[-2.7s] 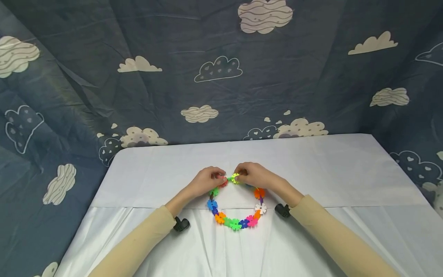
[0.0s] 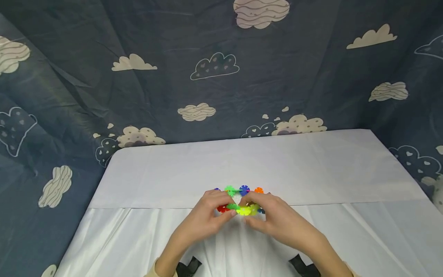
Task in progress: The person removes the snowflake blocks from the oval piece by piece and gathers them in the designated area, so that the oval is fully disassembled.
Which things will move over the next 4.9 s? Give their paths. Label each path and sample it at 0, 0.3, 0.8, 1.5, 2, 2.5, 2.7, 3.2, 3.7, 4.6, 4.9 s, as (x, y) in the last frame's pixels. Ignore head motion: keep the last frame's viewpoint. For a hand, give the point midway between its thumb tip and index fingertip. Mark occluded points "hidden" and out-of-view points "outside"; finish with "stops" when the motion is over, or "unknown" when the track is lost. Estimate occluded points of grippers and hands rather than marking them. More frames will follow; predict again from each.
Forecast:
multicolored chain of snowflake blocks: (231, 191) (232, 183) (232, 184) (237, 185) (237, 184) (237, 183) (237, 184) (238, 184) (238, 184) (260, 177) (265, 174)
yellow snowflake block: (244, 210) (241, 215) (242, 218) (243, 216) (243, 215) (243, 214) (244, 216) (245, 216) (246, 217) (253, 215) (251, 213)
left hand: (243, 212) (241, 215) (242, 218) (243, 218) (244, 216) (244, 215) (244, 216) (245, 216) (245, 217) (223, 191) (219, 188)

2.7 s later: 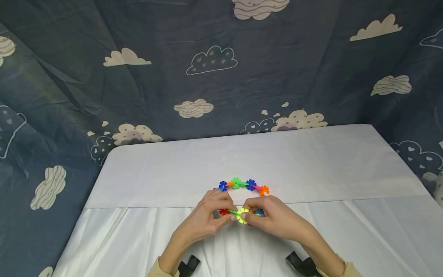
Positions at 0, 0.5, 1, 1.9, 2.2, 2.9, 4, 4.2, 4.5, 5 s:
multicolored chain of snowflake blocks: (236, 183) (237, 184) (237, 183) (259, 176) (265, 173) (288, 170) (295, 177) stops
yellow snowflake block: (243, 215) (244, 216) (245, 217) (253, 215) (251, 213) (245, 208) (231, 205) (230, 203) (232, 205) (230, 207)
light blue snowflake block: (260, 213) (260, 213) (260, 211) (269, 210) (267, 209) (259, 207) (252, 206) (249, 206) (252, 209) (252, 211)
left hand: (243, 216) (244, 216) (244, 216) (222, 190) (217, 187) (239, 202) (240, 209) stops
right hand: (250, 218) (251, 217) (251, 217) (256, 214) (254, 213) (249, 208) (241, 203) (242, 207) (245, 209) (244, 211)

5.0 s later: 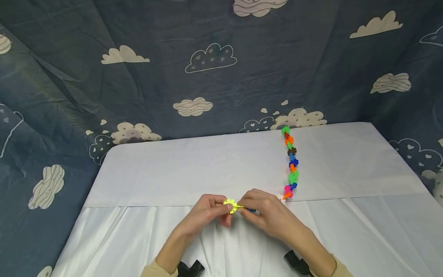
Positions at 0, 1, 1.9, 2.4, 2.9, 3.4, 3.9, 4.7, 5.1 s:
multicolored chain of snowflake blocks: (293, 175) (296, 176) (296, 176) (296, 176) (295, 178) (294, 179) (294, 182) stops
yellow snowflake block: (230, 206) (222, 196) (193, 191) stops
yellow snowflake block: (240, 207) (241, 201) (241, 203) (240, 204) (238, 207) (237, 210) (236, 210) (233, 211) (231, 210)
light blue snowflake block: (252, 210) (255, 205) (254, 208) (253, 207) (250, 207) (247, 208) (243, 210) stops
left hand: (239, 209) (227, 199) (196, 189) (213, 189) (240, 208) (245, 213) (240, 212) (238, 212) (235, 208)

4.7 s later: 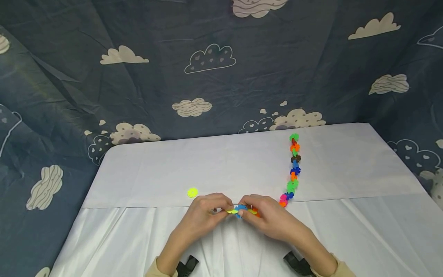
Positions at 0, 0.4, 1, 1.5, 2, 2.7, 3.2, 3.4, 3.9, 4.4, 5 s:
multicolored chain of snowflake blocks: (293, 183) (294, 185) (296, 184) (295, 184) (295, 183) (295, 185) (293, 186) (294, 187) (296, 189) (303, 196) (301, 196)
yellow snowflake block: (233, 212) (231, 210) (199, 189) (188, 192) stops
light blue snowflake block: (240, 210) (240, 209) (240, 207) (240, 207) (240, 206) (236, 207) (230, 204) (232, 206) (232, 206) (232, 205) (229, 210)
yellow snowflake block: (253, 212) (252, 212) (252, 208) (252, 209) (252, 209) (245, 207) (240, 206) (241, 208) (241, 208) (240, 207) (237, 210)
orange snowflake block: (257, 212) (257, 212) hidden hidden hidden (255, 208) (248, 207) (251, 210) (253, 211) (253, 212) (249, 215)
left hand: (237, 212) (234, 208) (205, 188) (193, 189) (223, 196) (245, 212) (239, 207) (240, 208) (242, 209) (241, 208) (236, 212)

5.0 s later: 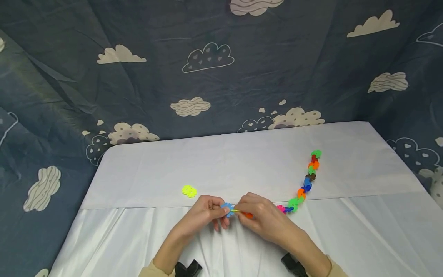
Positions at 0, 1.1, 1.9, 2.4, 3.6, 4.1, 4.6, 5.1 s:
light blue snowflake block: (228, 210) (188, 189) (183, 192) (179, 194) stops
yellow snowflake block: (236, 210) (237, 206) (238, 205) (238, 206) (235, 209) (234, 207) (208, 186) (183, 184)
orange snowflake block: (248, 215) (251, 210) (252, 209) (250, 208) (243, 208) (244, 207) stops
left hand: (235, 212) (194, 186) (199, 187) (236, 205) (238, 209) (237, 208) (215, 188) (190, 183)

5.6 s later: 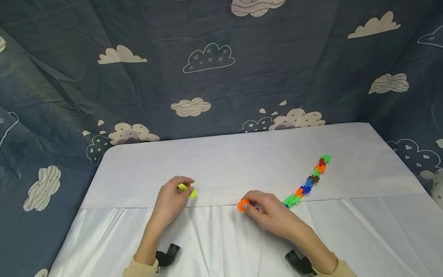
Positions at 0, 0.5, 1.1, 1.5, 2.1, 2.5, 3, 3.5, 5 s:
multicolored chain of snowflake blocks: (300, 192) (299, 194) (296, 196) (294, 196) (294, 197) stops
orange snowflake block: (243, 205) (242, 206) (236, 208) (232, 205) (231, 205) (230, 205) (229, 206) (228, 209) (226, 202)
left hand: (200, 186) (240, 204) (246, 213) (241, 209) (240, 207) (240, 207) (238, 208) (236, 212) (234, 205)

